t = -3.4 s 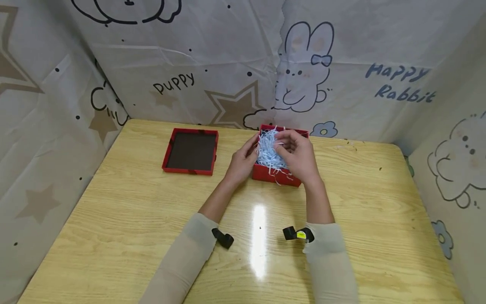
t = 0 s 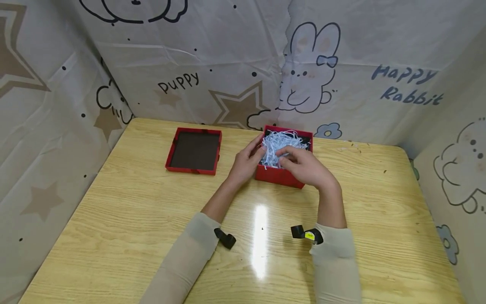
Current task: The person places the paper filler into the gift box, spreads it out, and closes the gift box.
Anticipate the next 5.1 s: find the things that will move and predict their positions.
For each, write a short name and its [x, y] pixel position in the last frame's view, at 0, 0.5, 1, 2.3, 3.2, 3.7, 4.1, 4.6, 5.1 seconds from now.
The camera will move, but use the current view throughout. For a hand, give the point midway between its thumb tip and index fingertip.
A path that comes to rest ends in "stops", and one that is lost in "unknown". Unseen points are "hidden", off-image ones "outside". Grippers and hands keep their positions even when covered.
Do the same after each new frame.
right hand: [275, 158] [278, 156] [299, 144] [269, 154] [289, 145] [314, 146] [307, 157] [296, 157] [276, 160]

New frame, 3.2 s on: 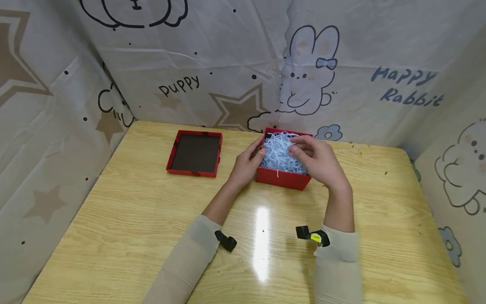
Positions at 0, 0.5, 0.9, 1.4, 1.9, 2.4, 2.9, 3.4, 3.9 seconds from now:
right hand: [289, 147] [314, 147] [308, 159] [297, 159] [277, 161] [268, 168] [302, 155] [297, 158] [288, 155]

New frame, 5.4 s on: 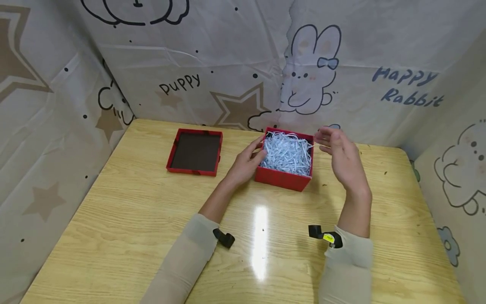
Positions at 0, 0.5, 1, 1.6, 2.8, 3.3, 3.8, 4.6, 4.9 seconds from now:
right hand: [322, 131] [315, 128] [274, 149] [275, 157] [295, 142] [273, 157] [274, 155] [297, 137] [286, 142]

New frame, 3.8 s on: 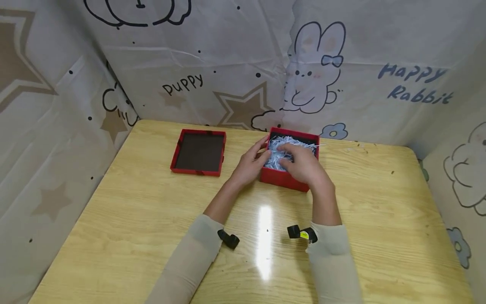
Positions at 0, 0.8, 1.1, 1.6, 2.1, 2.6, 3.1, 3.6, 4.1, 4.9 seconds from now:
right hand: [277, 155] [301, 136] [289, 141] [285, 152] [284, 155] [292, 152] [273, 150] [259, 147] [236, 159] [220, 167]

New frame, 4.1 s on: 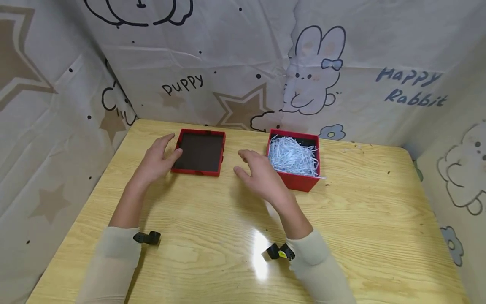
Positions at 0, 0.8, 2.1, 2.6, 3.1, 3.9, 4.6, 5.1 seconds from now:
red gift box lid with bow: [199, 152] [199, 152] [203, 143] [233, 134] [277, 132] [304, 129] [305, 126] [308, 125]
left hand: [181, 142] [176, 158] [179, 157] [206, 151] [247, 148] [274, 144] [271, 137] [265, 129]
right hand: [237, 160] [220, 168] [230, 162] [260, 155] [303, 154] [329, 150] [338, 141] [339, 140]

